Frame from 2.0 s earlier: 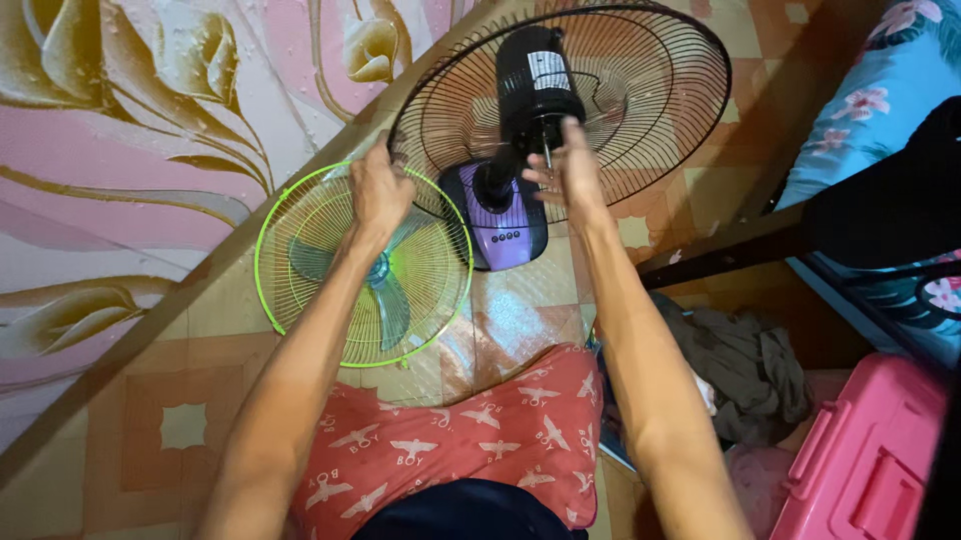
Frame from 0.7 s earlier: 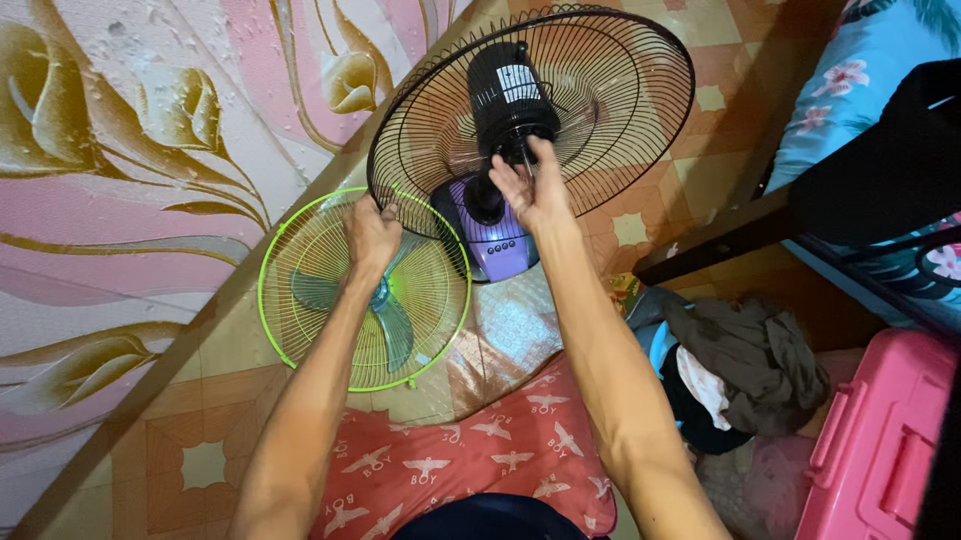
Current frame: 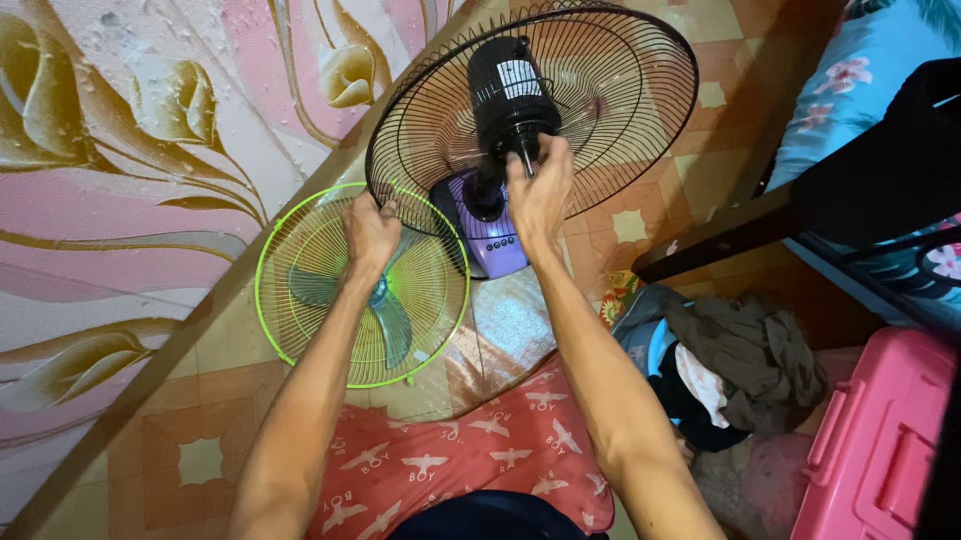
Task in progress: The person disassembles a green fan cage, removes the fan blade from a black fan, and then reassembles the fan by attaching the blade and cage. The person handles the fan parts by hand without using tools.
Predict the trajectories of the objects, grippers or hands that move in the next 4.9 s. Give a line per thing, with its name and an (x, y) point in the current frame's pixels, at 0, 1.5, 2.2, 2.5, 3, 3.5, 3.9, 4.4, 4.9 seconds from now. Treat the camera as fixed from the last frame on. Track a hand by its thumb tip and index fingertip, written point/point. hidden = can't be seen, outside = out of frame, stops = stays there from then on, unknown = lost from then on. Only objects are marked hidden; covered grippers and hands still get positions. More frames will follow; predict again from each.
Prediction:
right hand: (515, 154)/(541, 139) (511, 165)/(517, 149) (519, 162)/(533, 141) (535, 150)/(546, 140) (526, 150)/(550, 136) (522, 157)/(546, 137) (524, 163)/(550, 139) (517, 163)/(534, 139) (489, 180)/(496, 153)

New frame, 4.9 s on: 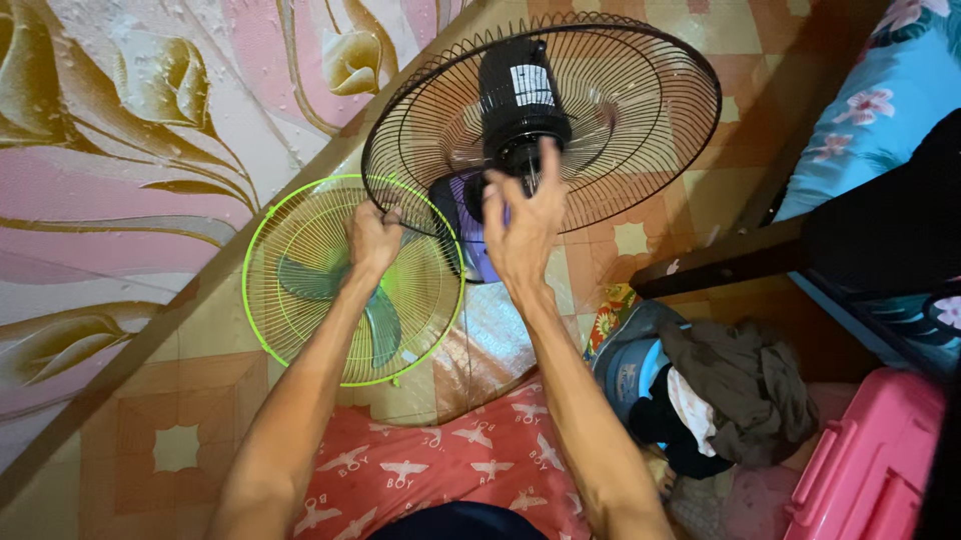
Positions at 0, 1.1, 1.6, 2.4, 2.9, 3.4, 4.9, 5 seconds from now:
black wire fan grille: (535, 135) (558, 134) (558, 134) (558, 134) (558, 134) (557, 130) (380, 342) (399, 327)
black plastic lock nut: (524, 158) (543, 225) (425, 303) (354, 312) (349, 315) stops
left hand: (395, 209)/(392, 212) (411, 242)/(399, 222) (378, 334)/(383, 324) (371, 329)/(376, 325) (403, 258)/(386, 231) (394, 184)/(379, 150) (203, 382)/(262, 355) (258, 358)/(297, 346)
right hand: (496, 188)/(505, 161) (548, 225)/(550, 212) (438, 301)/(436, 286) (453, 324)/(445, 317) (607, 288)/(600, 277) (645, 194)/(658, 177) (521, 348)/(517, 335) (533, 348)/(523, 340)

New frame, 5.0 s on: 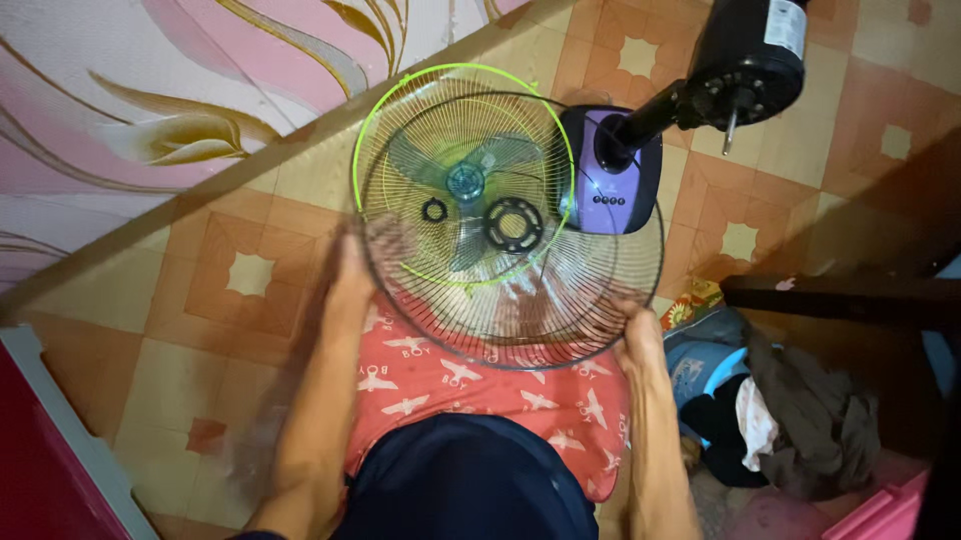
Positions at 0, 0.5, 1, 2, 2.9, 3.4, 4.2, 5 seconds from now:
black wire fan grille: (512, 226) (607, 270) (649, 270) (502, 179) (476, 193) (463, 196) (473, 192) (467, 187)
translucent blue fan blade: (466, 181) (474, 192) (469, 191) (462, 152) (473, 196) (464, 195) (464, 177) (464, 177)
left hand: (358, 213)/(394, 217) (477, 241)/(463, 235) (477, 241)/(475, 249) (441, 200)/(441, 210) (445, 255)/(448, 247) (455, 282)/(461, 277) (390, 236)/(375, 239) (382, 257)/(378, 242)
right hand: (617, 300)/(608, 290) (695, 363)/(685, 352) (721, 369)/(713, 359) (546, 267)/(557, 245) (527, 287)/(547, 279) (546, 314)/(541, 301) (549, 261)/(571, 255) (557, 258)/(552, 257)

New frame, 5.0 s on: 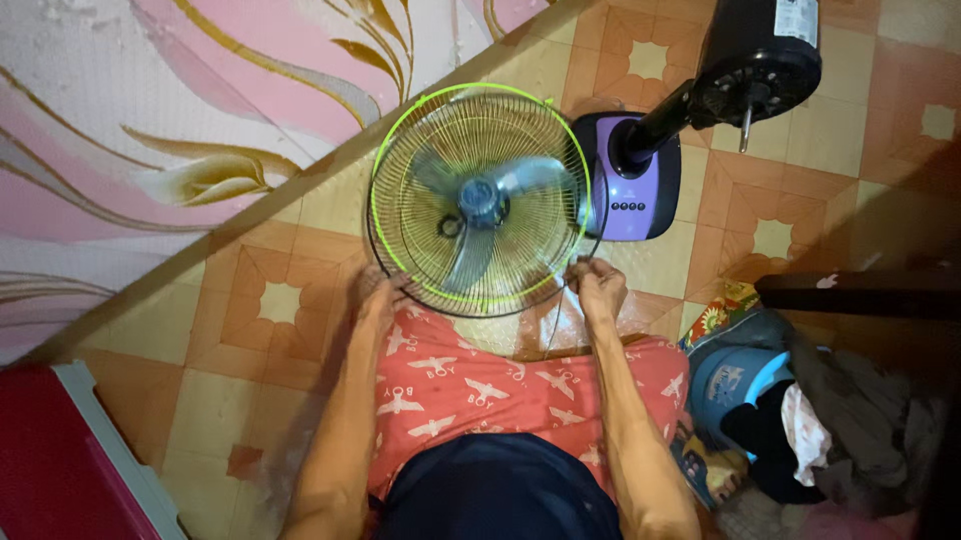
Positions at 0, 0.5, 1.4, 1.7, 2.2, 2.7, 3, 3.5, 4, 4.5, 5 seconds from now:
translucent blue fan blade: (479, 198) (479, 198) (479, 198) (479, 198) (479, 198) (468, 203) (474, 203) (557, 242) (674, 247) (679, 272) (665, 272)
black plastic lock nut: (449, 226) (449, 226) (520, 283) (552, 308) (503, 266) (487, 259) (485, 261) (585, 307) (660, 316) (656, 322) (591, 312)
left hand: (404, 276)/(399, 262) (402, 270)/(383, 256) (409, 276)/(393, 263) (419, 277)/(401, 263) (419, 279)/(413, 260) (416, 281)/(417, 275) (451, 261)/(448, 254) (540, 292)/(543, 295) (610, 293)/(616, 290) (565, 309)/(576, 301) (441, 277)/(440, 269)
right hand: (579, 265)/(574, 264) (489, 281)/(485, 264) (497, 275)/(501, 257) (550, 314)/(554, 307) (508, 251)/(514, 253) (483, 258)/(490, 255) (489, 248)/(491, 255) (583, 297)/(574, 301) (657, 311)/(645, 309) (664, 315)/(655, 313) (612, 300)/(597, 302)

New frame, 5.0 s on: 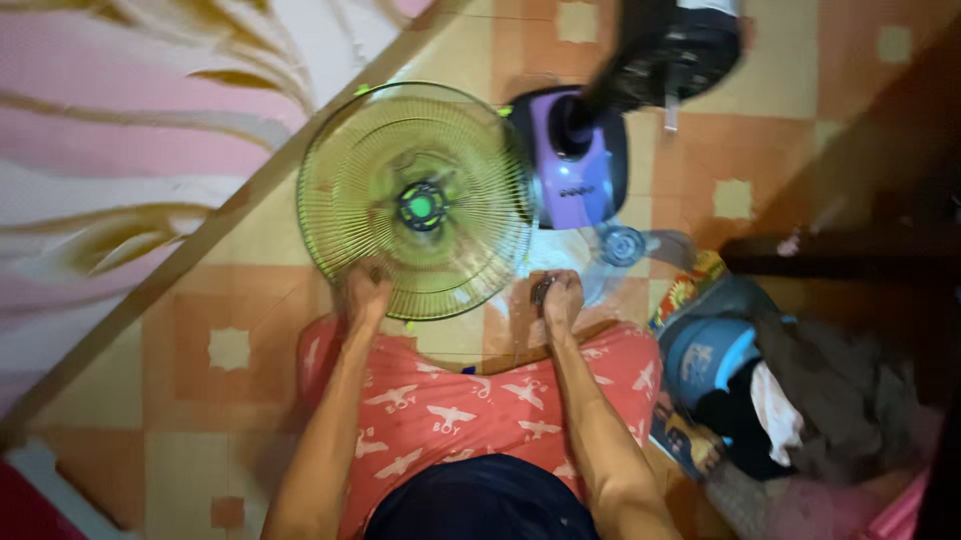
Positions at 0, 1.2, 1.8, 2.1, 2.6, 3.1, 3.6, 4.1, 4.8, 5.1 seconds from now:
black wire fan grille: (419, 204) (426, 217) (468, 225) (549, 198) (638, 108) (649, 61) (653, 46) (657, 42) stops
black plastic lock nut: (541, 291) (543, 287) (625, 323) (698, 307) (771, 239) (775, 184) (769, 178) (674, 170) (671, 98) (668, 111)
left hand: (383, 274)/(381, 265) (302, 240)/(296, 255) (312, 229)/(321, 222) (374, 210)/(383, 195) (464, 73)/(464, 60) (484, 10)/(483, 2) outside outside outside outside
right hand: (566, 273)/(552, 275) (535, 264)/(530, 261) (613, 289)/(612, 269) (704, 269)/(708, 249) (804, 186)/(813, 169) (807, 135)/(809, 127) (794, 130)/(798, 129) (682, 172)/(697, 136) (690, 99)/(694, 82) (685, 123)/(691, 107)

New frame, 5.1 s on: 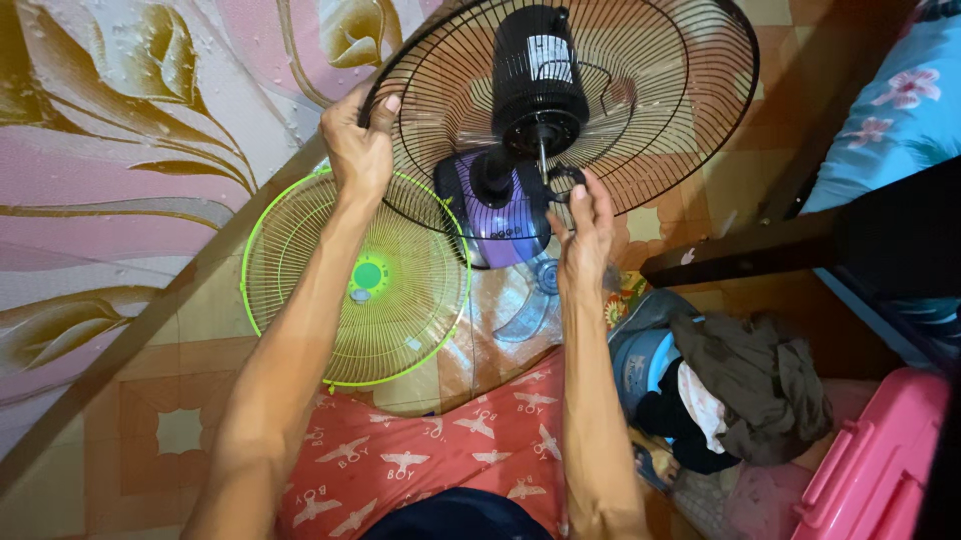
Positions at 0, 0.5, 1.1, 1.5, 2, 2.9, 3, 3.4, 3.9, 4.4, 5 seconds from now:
black plastic lock nut: (565, 183) (539, 200) (543, 143) (545, 144) (543, 147) (543, 144) (549, 143) (542, 144) (544, 136) stops
right hand: (579, 192)/(584, 176) (553, 203)/(551, 188) (556, 154)/(554, 161) (531, 142)/(561, 153) (551, 135)/(554, 157) (574, 145)/(561, 164) (534, 138)/(567, 153) (586, 160)/(555, 172) (603, 172)/(539, 162) (586, 159)/(495, 189) (596, 163)/(560, 151)

